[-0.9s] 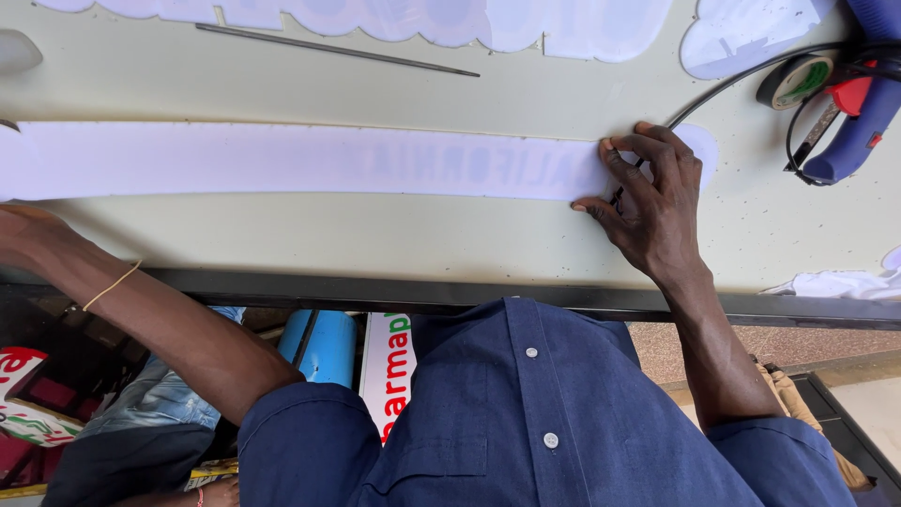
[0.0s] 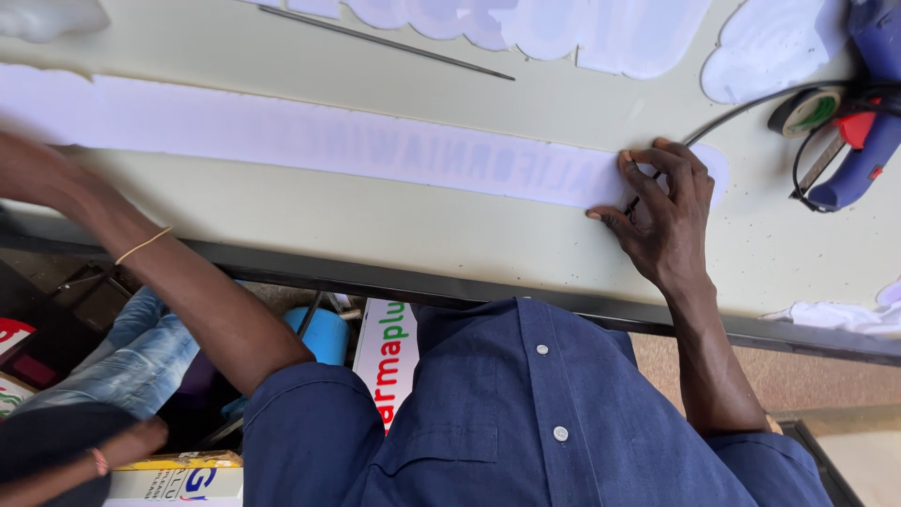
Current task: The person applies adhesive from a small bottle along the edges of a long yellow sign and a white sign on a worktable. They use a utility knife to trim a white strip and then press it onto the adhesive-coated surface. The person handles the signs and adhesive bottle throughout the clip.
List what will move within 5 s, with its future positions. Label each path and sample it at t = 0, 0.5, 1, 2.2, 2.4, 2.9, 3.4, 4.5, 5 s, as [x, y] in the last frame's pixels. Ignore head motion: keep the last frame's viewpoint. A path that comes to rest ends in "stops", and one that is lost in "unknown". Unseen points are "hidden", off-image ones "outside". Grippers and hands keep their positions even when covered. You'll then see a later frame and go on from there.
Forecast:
long white strip: [331, 139] [362, 146] [363, 138] [377, 119] [338, 151] [363, 136] [364, 128] [378, 148] [382, 150]

